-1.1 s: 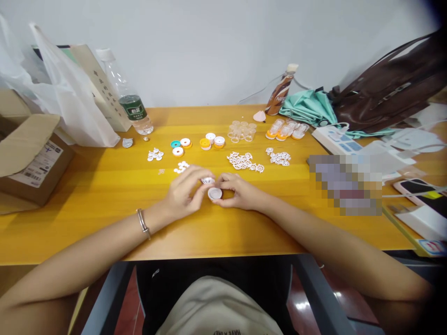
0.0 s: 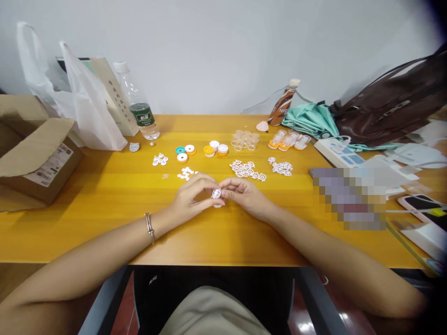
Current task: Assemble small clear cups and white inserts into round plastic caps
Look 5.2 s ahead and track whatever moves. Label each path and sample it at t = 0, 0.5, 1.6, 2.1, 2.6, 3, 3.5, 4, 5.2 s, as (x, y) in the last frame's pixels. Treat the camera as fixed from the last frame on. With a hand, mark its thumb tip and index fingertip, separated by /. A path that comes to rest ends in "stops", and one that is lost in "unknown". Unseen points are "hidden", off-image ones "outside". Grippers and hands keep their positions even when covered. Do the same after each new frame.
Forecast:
white plastic gear insert: (217, 194) (218, 188) (223, 185) (225, 189) (221, 188) (220, 187) (251, 160) (243, 166) hidden
left hand: (221, 203)/(219, 192) (217, 194)/(220, 184) (218, 184)/(217, 178) (220, 187)/(220, 188) (221, 200)/(224, 184) (220, 197)/(221, 186) (214, 195)/(215, 183) (215, 195)/(218, 183) (215, 189)/(215, 192)
right hand: (220, 194)/(217, 191) (223, 183)/(220, 190) (224, 187)/(221, 183) (224, 188)/(225, 186) (222, 185)/(227, 185) (219, 186)/(226, 190) (254, 157)/(252, 156) (243, 165)/(242, 163) (224, 195)/(219, 192)

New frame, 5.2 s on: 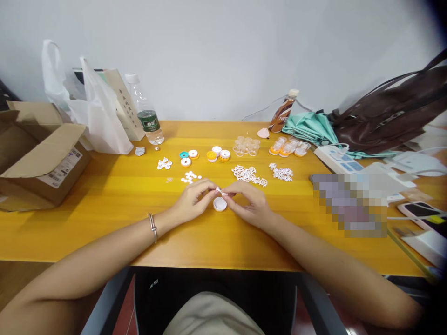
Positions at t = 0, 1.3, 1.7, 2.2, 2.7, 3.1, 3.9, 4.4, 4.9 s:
small white spoked insert: (220, 191) (223, 191) (234, 175) (239, 177) (223, 179) stops
white round insert: (218, 191) (221, 194) (218, 190) (218, 187) (220, 189) (218, 193) (277, 166) (279, 170) hidden
right hand: (227, 198)/(222, 195) (223, 188)/(226, 191) (237, 177)/(236, 177) (241, 176)/(239, 177) (223, 199)/(219, 187) (221, 197)/(215, 194) (279, 165)/(284, 170) (282, 167)/(291, 171) (220, 215)/(222, 198)

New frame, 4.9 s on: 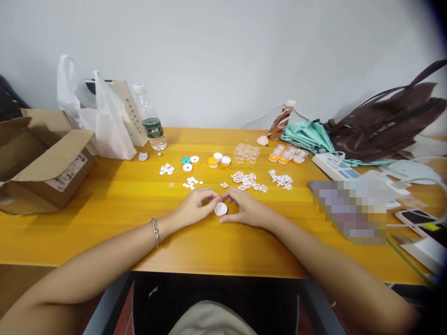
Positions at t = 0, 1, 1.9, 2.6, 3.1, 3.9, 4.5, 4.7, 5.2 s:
white round cap: (221, 209) (218, 186) (222, 168) stops
left hand: (218, 200)/(221, 204) (219, 190)/(218, 185) (219, 170)/(220, 172) (221, 210)/(219, 210) (225, 212)/(218, 209) (220, 210)/(216, 212) (195, 189)/(196, 190) (202, 189)/(201, 188) (223, 210)/(226, 211)
right hand: (221, 221)/(222, 203) (223, 212)/(223, 204) (222, 212)/(224, 204) (225, 213)/(223, 205) (221, 219)/(225, 208) stops

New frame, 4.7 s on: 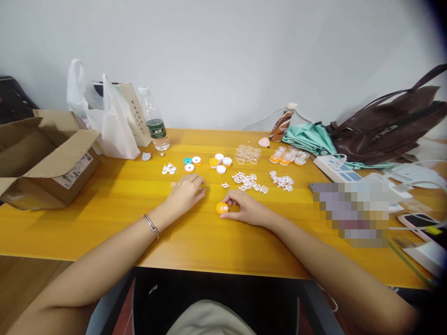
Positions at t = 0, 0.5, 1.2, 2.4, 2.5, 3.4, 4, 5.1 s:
small white plastic button: (223, 208) (226, 210) hidden (219, 196) (208, 187) hidden hidden hidden
left hand: (203, 189)/(202, 188) (224, 210)/(226, 210) (225, 208)/(223, 207) (217, 197)/(216, 199) (207, 188)/(206, 190) (221, 209)/(218, 207) (220, 210)/(218, 209) (221, 206)/(219, 205)

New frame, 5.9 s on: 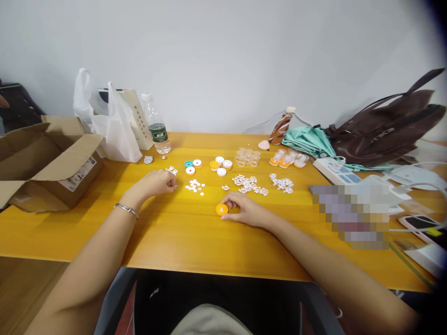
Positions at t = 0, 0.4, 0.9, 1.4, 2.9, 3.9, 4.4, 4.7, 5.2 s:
orange round cap: (222, 210) (222, 210) (223, 211) (200, 175) (200, 170) stops
small white disc with stem: hidden hidden hidden (222, 212) (223, 210) (173, 171) (172, 173) (172, 173) hidden
clear cup with orange cap: (286, 160) (286, 160) (286, 160) (286, 160) (289, 160) (265, 166) (227, 206) (227, 207) (225, 210)
left hand: (173, 187)/(170, 189) (203, 195)/(195, 195) (222, 220)/(223, 206) (203, 179)/(201, 173) (223, 209)/(227, 208) (178, 168)/(178, 170) (169, 177)/(169, 179) (170, 177)/(169, 177) (224, 226)/(220, 211)
right hand: (222, 218)/(223, 208) (223, 219)/(222, 207) (226, 222)/(224, 204) (226, 223)/(225, 204) (287, 160)/(292, 157) (266, 166)/(273, 159) (229, 206)/(229, 195) (228, 211)/(228, 202) (224, 218)/(228, 208)

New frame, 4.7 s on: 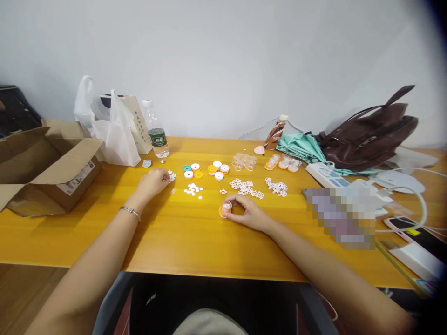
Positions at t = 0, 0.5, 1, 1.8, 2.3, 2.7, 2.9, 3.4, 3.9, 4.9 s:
clear cup with orange cap: (226, 209) (223, 213) (221, 214) (220, 214) (219, 210) (220, 214) stops
left hand: (168, 180)/(168, 180) (222, 228)/(218, 214) (220, 227)/(216, 216) (217, 224)/(214, 215) (219, 221)/(218, 214) (224, 226)/(213, 214) (223, 224)/(214, 215) (222, 224)/(216, 216) (221, 225)/(221, 214) (222, 228)/(221, 215)
right hand: (226, 213)/(226, 205) (222, 221)/(226, 211) (214, 226)/(230, 217) (214, 214)/(225, 217) (222, 219)/(219, 204) (212, 221)/(226, 211) (218, 217)/(222, 212) (218, 219)/(218, 203) (217, 219)/(219, 208) (218, 226)/(216, 213)

